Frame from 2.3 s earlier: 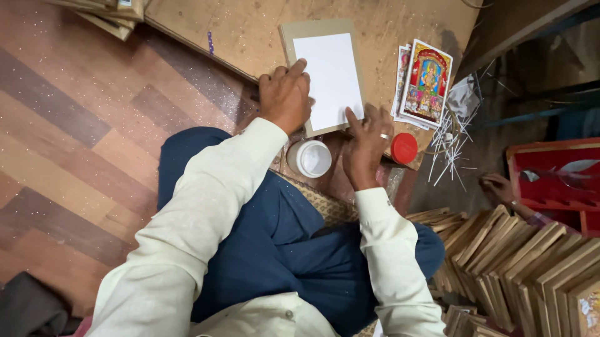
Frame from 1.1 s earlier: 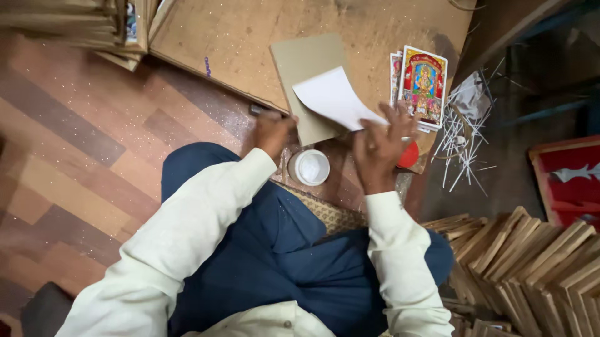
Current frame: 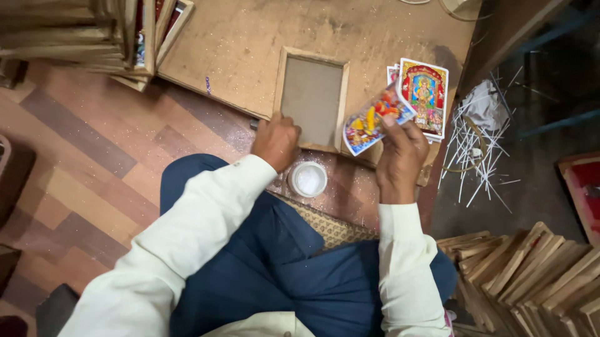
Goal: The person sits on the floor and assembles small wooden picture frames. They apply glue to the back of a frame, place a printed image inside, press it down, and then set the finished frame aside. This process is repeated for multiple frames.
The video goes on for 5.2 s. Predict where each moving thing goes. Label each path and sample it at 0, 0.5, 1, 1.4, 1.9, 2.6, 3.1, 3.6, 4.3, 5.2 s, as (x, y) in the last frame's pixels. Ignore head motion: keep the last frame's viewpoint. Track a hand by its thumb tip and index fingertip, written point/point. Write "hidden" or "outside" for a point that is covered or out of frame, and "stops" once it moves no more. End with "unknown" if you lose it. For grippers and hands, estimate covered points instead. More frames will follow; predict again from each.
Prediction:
blue deity print: (377, 120) (328, 83) (313, 102) (316, 101) (314, 101) (315, 104) (315, 103) (313, 102) (315, 102) (313, 96)
left hand: (292, 144)/(295, 138) (257, 82)/(255, 75) (274, 86)/(277, 78) (298, 121)/(306, 100) (299, 123)/(306, 96) (299, 128)/(305, 98) (306, 132)/(303, 92) (301, 128)/(302, 91) (296, 116)/(299, 111) (340, 88)/(333, 61)
right hand: (389, 121)/(391, 113) (357, 110)/(352, 109) (332, 134)/(330, 140) (325, 139)/(326, 145) (317, 142)/(319, 140) (328, 160)/(337, 130) (332, 157)/(334, 131) (337, 156)/(331, 131) (309, 140)/(348, 109) (314, 138)/(351, 110)

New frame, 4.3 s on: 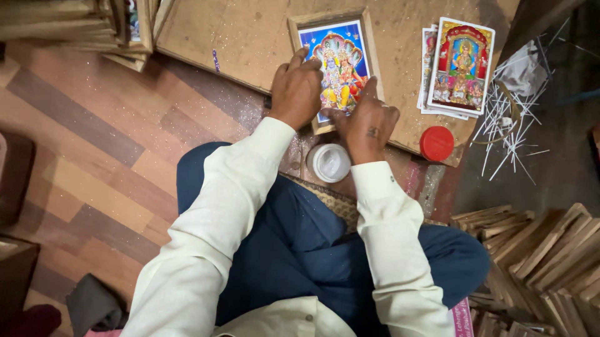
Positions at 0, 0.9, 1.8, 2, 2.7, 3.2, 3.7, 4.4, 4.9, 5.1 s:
left hand: (314, 88)/(318, 83) (364, 54)/(357, 20) (317, 58)/(314, 47) (314, 55)/(314, 47) (327, 102)/(312, 45) (364, 71)/(356, 28) (347, 112)/(347, 39) (341, 131)/(347, 88) (358, 56)/(347, 15) (360, 60)/(351, 21)
right hand: (329, 115)/(374, 80) (334, 112)/(377, 80) (327, 69)/(370, 24) (324, 101)/(371, 54) (331, 109)/(377, 66) (370, 121)/(395, 89) (362, 120)/(391, 89) (355, 115)/(387, 84) (356, 113)/(379, 89) (360, 112)/(377, 88)

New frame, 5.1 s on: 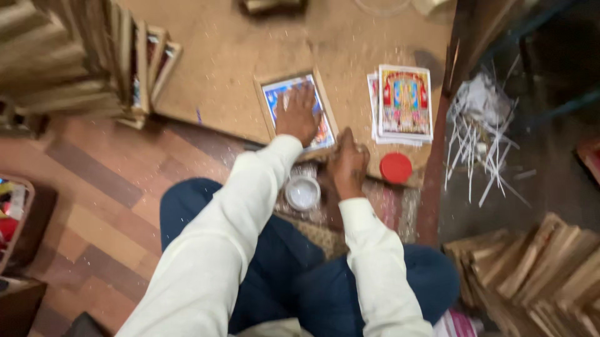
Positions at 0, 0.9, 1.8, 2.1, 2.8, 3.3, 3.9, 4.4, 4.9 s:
small wooden picture frame: (297, 116) (305, 94) outside outside hidden hidden hidden hidden hidden
blue deity print: (298, 116) (305, 94) outside outside hidden hidden hidden hidden hidden
red and yellow deity print: (405, 103) (405, 103) (405, 103) (405, 103) (405, 103) (402, 101) (396, 103) (401, 102) (378, 98)
left hand: (323, 109)/(312, 81) (302, 140)/(313, 128) unknown
right hand: (333, 152)/(343, 130) (356, 129)/(386, 107) (333, 137)/(357, 116) (333, 137)/(357, 114) (389, 134)/(435, 113) (391, 135)/(403, 116) (385, 135)/(402, 109) (390, 140)/(402, 116) (387, 127)/(396, 105)

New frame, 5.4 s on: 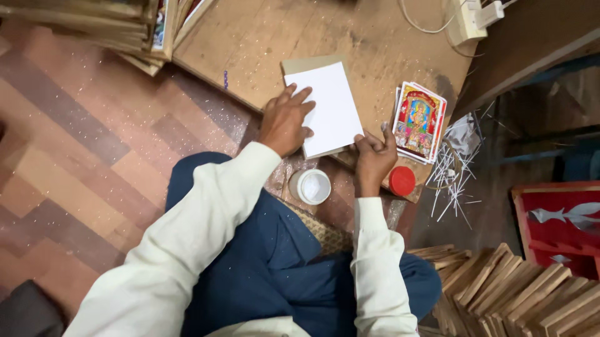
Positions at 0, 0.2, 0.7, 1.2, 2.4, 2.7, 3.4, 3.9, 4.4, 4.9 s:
left hand: (309, 131)/(312, 102) (310, 132)/(313, 104) (311, 133)/(314, 103) (311, 131)/(314, 101) (310, 131)/(310, 99) (309, 127)/(311, 99) (307, 127)/(310, 99) (304, 116)/(307, 104) (306, 116)/(306, 112) (302, 119)/(308, 106)
right hand: (360, 134)/(386, 121) (358, 137)/(382, 126) (318, 209)/(323, 185) (299, 211)/(311, 182) (339, 145)/(343, 130) (333, 124)/(335, 110) (349, 97)/(354, 82) (342, 86)/(344, 73) (319, 95)/(307, 72) (363, 116)/(351, 102)

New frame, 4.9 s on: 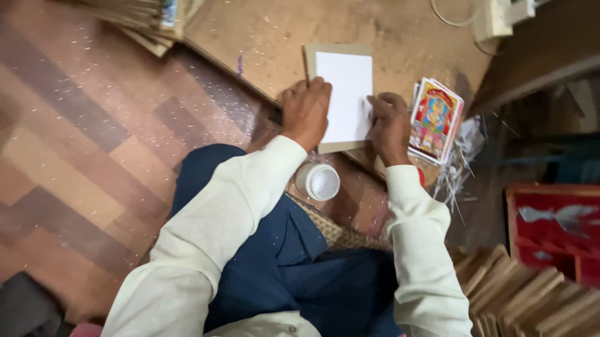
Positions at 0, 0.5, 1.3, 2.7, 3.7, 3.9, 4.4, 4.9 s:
small wooden picture frame: (340, 97) (340, 97) (340, 97) (340, 97) (340, 93) (338, 60) (342, 102) (346, 105)
red and yellow deity print: (344, 97) (344, 97) (344, 97) (344, 97) (392, 120) (431, 118) (404, 119) (353, 83)
left hand: (318, 109)/(326, 96) (323, 95)/(323, 97) (324, 112)/(321, 100) (325, 119)/(326, 98) (326, 136)/(318, 134) (313, 102)/(306, 88) (326, 154)/(331, 145) (293, 84)/(295, 75)
right hand: (381, 110)/(369, 95) (372, 114)/(365, 101) (314, 156)/(330, 128) (344, 152)/(342, 137) (408, 152)/(414, 149) (445, 154)/(445, 147) (423, 150)/(423, 136) (380, 127)/(377, 129)

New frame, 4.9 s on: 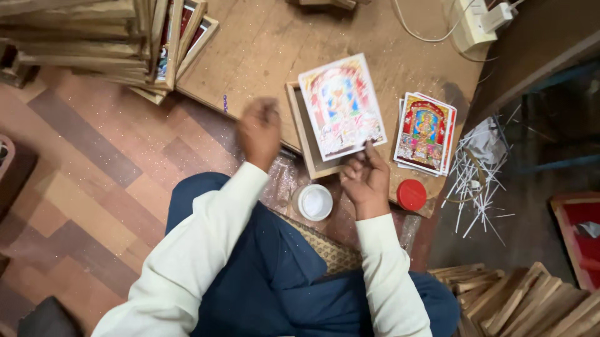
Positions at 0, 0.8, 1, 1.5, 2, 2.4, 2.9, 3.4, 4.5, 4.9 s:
red and yellow deity print: (342, 107) (330, 127) stops
left hand: (279, 113)/(280, 106) (320, 150)/(321, 132) (316, 147)/(320, 135) (313, 150)/(318, 141) (308, 147)/(314, 138) (305, 139)/(312, 125) (298, 132)/(304, 118) (293, 132)/(301, 120) (313, 107)/(314, 90) (312, 97)/(313, 89)
right hand: (372, 144)/(369, 146) (354, 160)/(352, 161) (360, 165)/(384, 151) (342, 177)/(380, 145) (333, 179)/(377, 147) (313, 179)/(350, 144) (302, 184)/(327, 151) (302, 184)/(327, 149) (297, 182)/(322, 152) (304, 183)/(326, 153)

